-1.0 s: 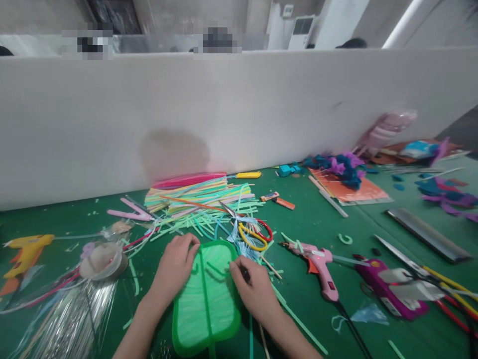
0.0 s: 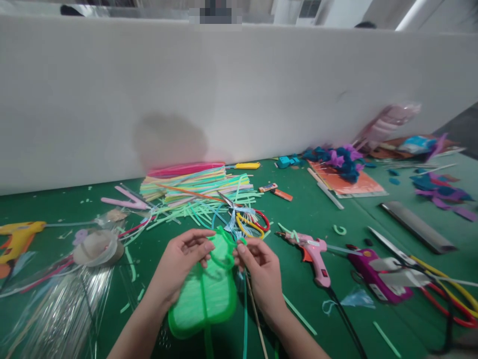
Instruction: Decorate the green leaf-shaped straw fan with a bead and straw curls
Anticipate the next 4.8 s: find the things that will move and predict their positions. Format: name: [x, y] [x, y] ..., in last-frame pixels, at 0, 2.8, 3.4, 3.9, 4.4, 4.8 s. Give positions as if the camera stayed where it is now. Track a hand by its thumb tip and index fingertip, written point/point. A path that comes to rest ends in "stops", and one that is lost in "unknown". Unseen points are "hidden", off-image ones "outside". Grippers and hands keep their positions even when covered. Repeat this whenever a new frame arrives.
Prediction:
bundle of multicolored straws: [187, 170] [167, 232] [179, 237] [181, 236] [155, 205] [196, 165]
green straw curl: [224, 257] hidden hidden hidden hidden [221, 246]
left hand: [216, 243]/[214, 236] [170, 253]/[176, 212] [183, 248]/[192, 213] [184, 251]/[194, 216] [144, 211]/[104, 173] [29, 210]/outside
right hand: [236, 247]/[236, 248] [139, 279]/[146, 218] [179, 244]/[172, 224] [189, 239]/[180, 223] [184, 203]/[169, 166] [190, 165]/[183, 153]

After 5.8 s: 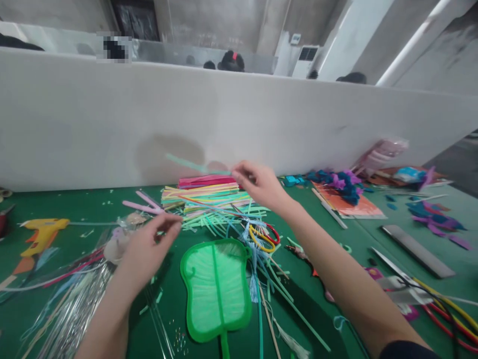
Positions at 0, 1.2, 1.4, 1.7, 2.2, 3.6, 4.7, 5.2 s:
long teal straw: [205, 169] [223, 247] [219, 252] [218, 244] [238, 270] [231, 280] [242, 215] [251, 219]
green straw curl: [190, 271] hidden hidden hidden hidden hidden [204, 239] [216, 246]
left hand: [182, 227]/[182, 224] [208, 269]/[206, 265] [202, 262]/[198, 264] [203, 257]/[194, 273] [206, 251]/[193, 277] [200, 267]/[198, 270] [201, 223]/[197, 221] [219, 230]/[214, 229]
right hand: [234, 175]/[230, 178] [237, 233]/[228, 228] [232, 249]/[222, 233] [227, 241]/[224, 242] [223, 248]/[221, 247] [220, 250]/[213, 248] [239, 220]/[235, 217] [244, 215]/[243, 221]

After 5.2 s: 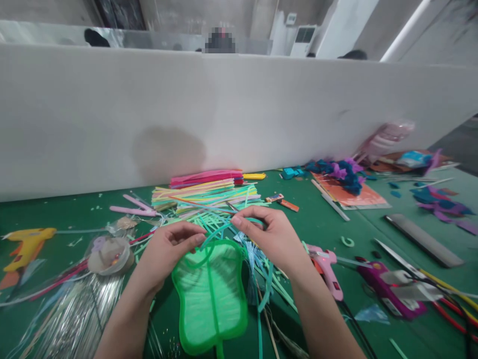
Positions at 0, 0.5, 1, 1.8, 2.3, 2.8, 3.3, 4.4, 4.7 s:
long teal straw: [243, 220] [242, 215] [243, 217] [239, 224] [237, 228] [240, 240] stops
green straw curl: [199, 258] [209, 263] [214, 265] [207, 257] [199, 248] [203, 254] [205, 254] [200, 252] [200, 250]
left hand: [207, 235]/[204, 233] [216, 243]/[214, 236] [221, 249]/[216, 239] [221, 250]/[214, 236] [207, 237]/[206, 234] [210, 243]/[209, 238] [211, 242]/[211, 241] [207, 239]/[200, 233] [202, 235]/[197, 228]
right hand: [233, 218]/[233, 224] [235, 213]/[235, 218] [235, 211]/[233, 214] [231, 210]/[230, 215] [226, 227]/[217, 219] [216, 235]/[216, 240] [219, 233]/[219, 238] [215, 232]/[212, 232] [215, 231]/[211, 231]

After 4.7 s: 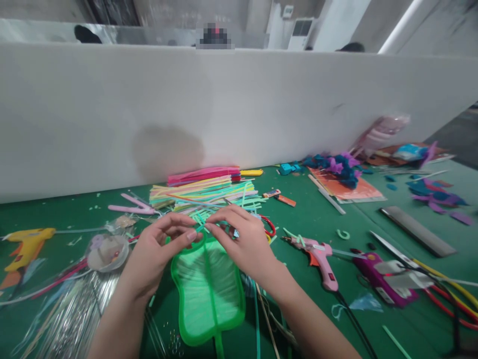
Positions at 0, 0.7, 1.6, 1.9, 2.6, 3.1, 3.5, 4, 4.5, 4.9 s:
long teal straw: [234, 234] [239, 242] [235, 277] [234, 276] [223, 274] [226, 281] [230, 288] [226, 264] [235, 236] [234, 266]
green straw curl: [196, 244] [197, 248] [196, 230] [199, 224] [200, 233] [201, 237] [203, 249] [200, 250] [206, 247] [205, 251]
left hand: [197, 230]/[193, 224] [203, 236]/[198, 221] [194, 226]/[179, 222] [202, 227]/[190, 218] [200, 234]/[198, 217] [198, 238]/[195, 213] [208, 240]/[204, 215] [199, 237]/[194, 217] [205, 237]/[204, 233] [199, 237]/[200, 247]
right hand: [210, 226]/[207, 226] [209, 227]/[204, 226] [207, 231]/[199, 219] [208, 229]/[200, 216] [209, 227]/[198, 219] [206, 235]/[194, 217] [212, 236]/[197, 222] [206, 227]/[195, 223] [211, 226]/[203, 230] [208, 230]/[199, 234]

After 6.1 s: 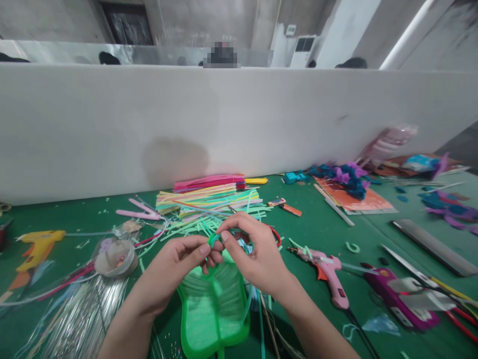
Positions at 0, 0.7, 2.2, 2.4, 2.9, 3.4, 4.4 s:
long teal straw: [248, 279] [246, 275] [250, 283] [246, 260] [247, 252] stops
green straw curl: [213, 251] [207, 253] [208, 260] [204, 258] [206, 258] [206, 256] [202, 250]
left hand: [213, 247]/[223, 248] [206, 242]/[209, 254] [209, 256]/[213, 258] [205, 247]/[209, 252] [203, 241]/[209, 254] [206, 243]/[208, 258] [205, 240]/[202, 259]
right hand: [226, 234]/[218, 235] [218, 234]/[210, 232] [216, 242]/[204, 235] [218, 240]/[208, 228] [222, 237]/[211, 240] [221, 237]/[211, 239] [212, 242]/[206, 238]

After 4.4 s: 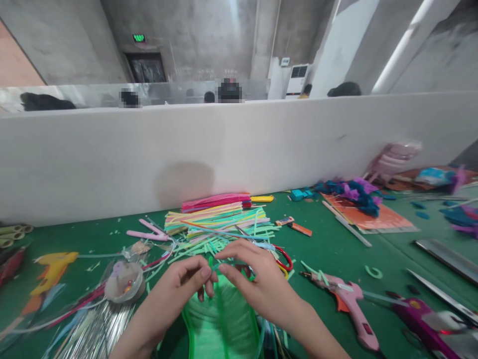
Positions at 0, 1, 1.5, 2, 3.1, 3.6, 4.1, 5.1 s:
long teal straw: [252, 276] [256, 275] [256, 272] [254, 272] [257, 274] [271, 277] [301, 319] [301, 319]
green straw curl: [211, 274] [216, 287] [213, 286] [214, 290] [205, 264] [197, 282] [210, 338] outside
left hand: [214, 265]/[211, 285] [217, 270]/[219, 277] [215, 266]/[214, 278] [219, 273]/[214, 285] [208, 254]/[207, 263] [197, 276]/[197, 281] [212, 333]/[215, 326] outside
right hand: [221, 266]/[215, 262] [223, 262]/[221, 264] [226, 260]/[223, 261] [221, 264]/[219, 266] [231, 254]/[221, 247] [254, 242]/[252, 229] [214, 341]/[219, 356] [258, 301]/[252, 300]

